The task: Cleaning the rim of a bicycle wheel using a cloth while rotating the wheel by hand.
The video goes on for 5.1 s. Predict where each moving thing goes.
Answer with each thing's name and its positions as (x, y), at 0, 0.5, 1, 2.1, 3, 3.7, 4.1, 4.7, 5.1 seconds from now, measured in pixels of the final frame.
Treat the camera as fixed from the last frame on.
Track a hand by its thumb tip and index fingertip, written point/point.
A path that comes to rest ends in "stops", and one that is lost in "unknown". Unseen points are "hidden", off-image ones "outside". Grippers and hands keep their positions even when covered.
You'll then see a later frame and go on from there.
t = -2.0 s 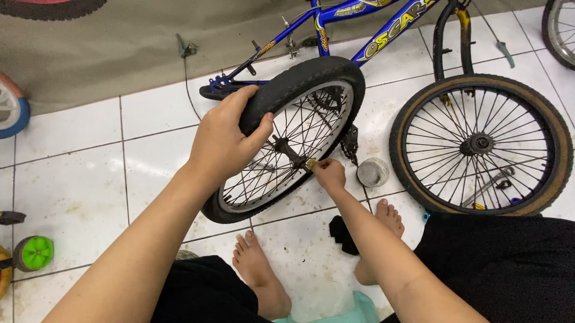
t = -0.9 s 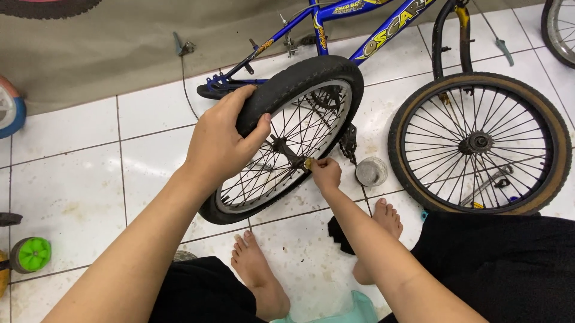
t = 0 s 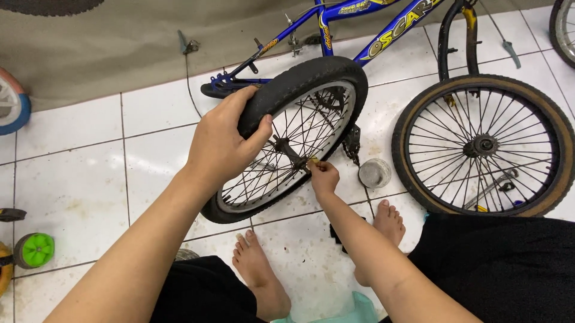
small yellow cleaning cloth: (313, 163) (310, 168) (313, 166) (322, 169) (303, 161) (313, 162) (313, 158) (311, 159) (319, 150)
left hand: (269, 117)/(254, 91) (271, 117)/(258, 91) (269, 117)/(260, 90) (268, 125)/(258, 88) (285, 132)/(266, 86) (282, 133)/(277, 88) (281, 136)/(278, 90) (279, 131)/(275, 87) (281, 131)/(272, 83)
right hand: (311, 163)/(315, 167) (311, 165)/(313, 169) (313, 164)/(317, 168) (328, 165)/(326, 169) (306, 166)/(308, 169) (312, 162)/(312, 169) (312, 158)/(313, 165) (311, 160)/(313, 166) (318, 150)/(320, 155)

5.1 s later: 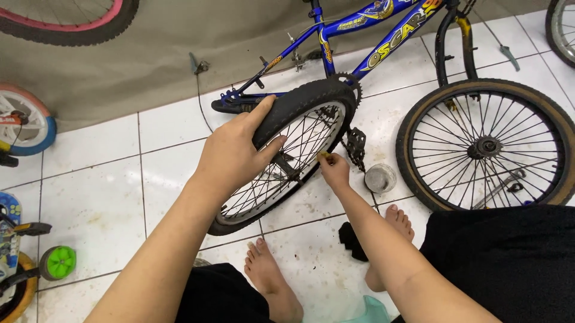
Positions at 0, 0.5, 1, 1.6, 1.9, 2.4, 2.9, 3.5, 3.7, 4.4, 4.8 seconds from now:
black-tired bicycle wheel with silver rim: (283, 159) (274, 160) (267, 155) (266, 153) (266, 153) (269, 143) (280, 125) (285, 128) stops
small yellow cleaning cloth: (323, 156) (325, 168) (294, 186) (283, 199) (286, 195) (279, 196) (281, 191) (266, 199) (280, 192) (267, 190) (279, 185)
left hand: (281, 139)/(271, 94) (267, 129)/(264, 94) (264, 121)/(257, 85) (260, 123)/(254, 85) (258, 124)/(251, 89) (257, 121)/(248, 85) (254, 120)/(237, 83) (269, 130)/(245, 89) (267, 131)/(247, 94) (264, 128)/(247, 93) (256, 131)/(245, 97)
right hand: (322, 156)/(324, 160) (325, 172)/(330, 172) (296, 190)/(295, 184) (286, 203)/(284, 198) (290, 199)/(287, 195) (280, 199)/(280, 194) (279, 196)/(280, 194) (266, 201)/(264, 198) (282, 194)/(284, 190) (266, 194)/(264, 192) (280, 188)/(278, 185)

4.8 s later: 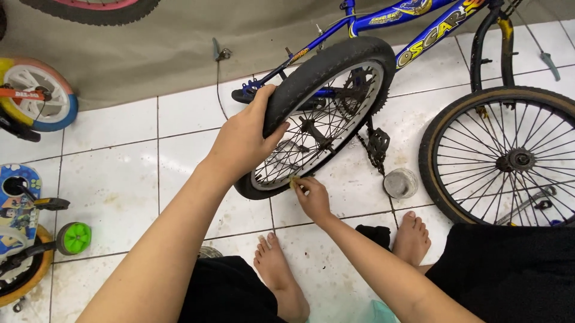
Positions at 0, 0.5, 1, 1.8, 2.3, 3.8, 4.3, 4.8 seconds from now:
black-tired bicycle wheel with silver rim: (314, 123) (314, 122) (313, 123) (310, 128) (307, 127) (306, 134) stops
small yellow cleaning cloth: (295, 182) (293, 182) (300, 177) (300, 179) (301, 175) (299, 181) (304, 170) (306, 172)
right hand: (296, 185)/(293, 181) (293, 184)/(292, 182) (300, 180)/(299, 178) (302, 183)/(302, 178) (304, 177)/(301, 173) (303, 187)/(298, 184) (305, 176)/(304, 176) (307, 176)/(308, 175)

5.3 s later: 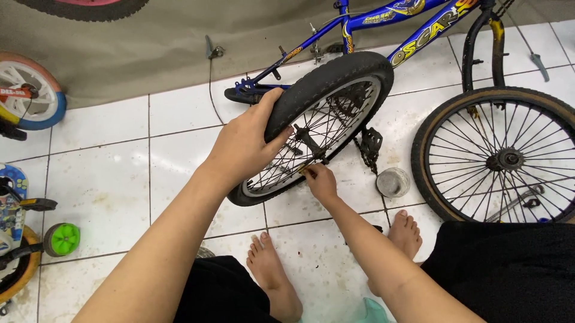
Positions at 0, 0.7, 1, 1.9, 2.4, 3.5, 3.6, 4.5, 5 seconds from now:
small yellow cleaning cloth: (305, 170) (302, 173) (304, 176) (311, 168) (312, 167) (319, 166) (320, 170) (302, 176) (295, 177)
right hand: (307, 172)/(305, 171) (305, 174)/(304, 173) (306, 179)/(304, 176) (311, 169)/(311, 169) (309, 169)/(308, 168) (318, 167)/(316, 168) (319, 170)/(319, 173) (305, 180)/(303, 176) (300, 183)/(296, 178)

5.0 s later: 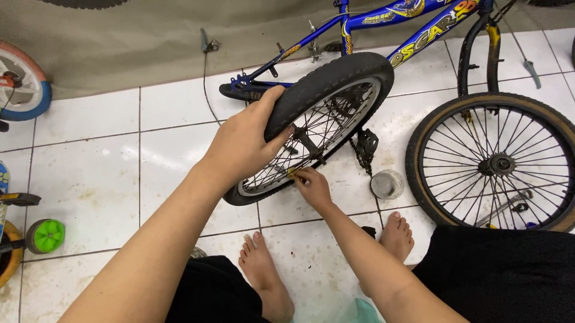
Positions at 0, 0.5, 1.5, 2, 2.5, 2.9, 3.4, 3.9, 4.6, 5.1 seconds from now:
small yellow cleaning cloth: (292, 174) (295, 178) (300, 176) (313, 164) (315, 163) (330, 150) (328, 153) (327, 155) (312, 164) (307, 168)
left hand: (289, 129)/(282, 88) (287, 127)/(280, 85) (286, 127)/(279, 87) (286, 127)/(278, 86) (285, 125)/(278, 85) (286, 126)/(279, 85) (292, 131)/(283, 85) (302, 137)/(286, 85) (297, 134)/(279, 83) (296, 135)/(280, 84)
right hand: (297, 180)/(293, 175) (295, 183)/(294, 178) (302, 180)/(299, 176) (316, 168)/(314, 166) (315, 167)/(315, 165) (332, 151)/(330, 148) (328, 158)/(327, 155) (326, 161)/(324, 157) (313, 168)/(312, 164) (307, 173)/(307, 172)

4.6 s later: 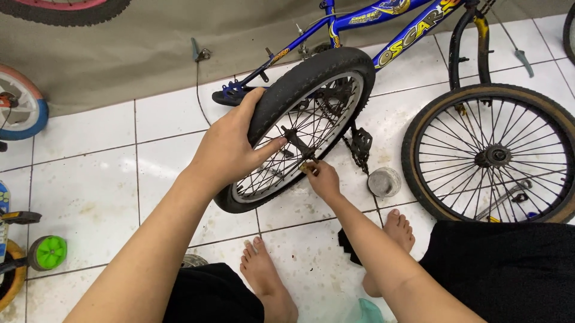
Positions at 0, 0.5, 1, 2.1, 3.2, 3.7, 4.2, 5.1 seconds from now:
small yellow cleaning cloth: (306, 167) (301, 171) (298, 171) (289, 180) (284, 185) (292, 179) (300, 178) (298, 175)
right hand: (307, 171)/(306, 167) (301, 176)/(302, 175) (298, 175)/(298, 173) (290, 187)/(288, 182) (285, 191)/(281, 187) (293, 187)/(289, 182) (302, 180)/(300, 176) (304, 175)/(301, 172)

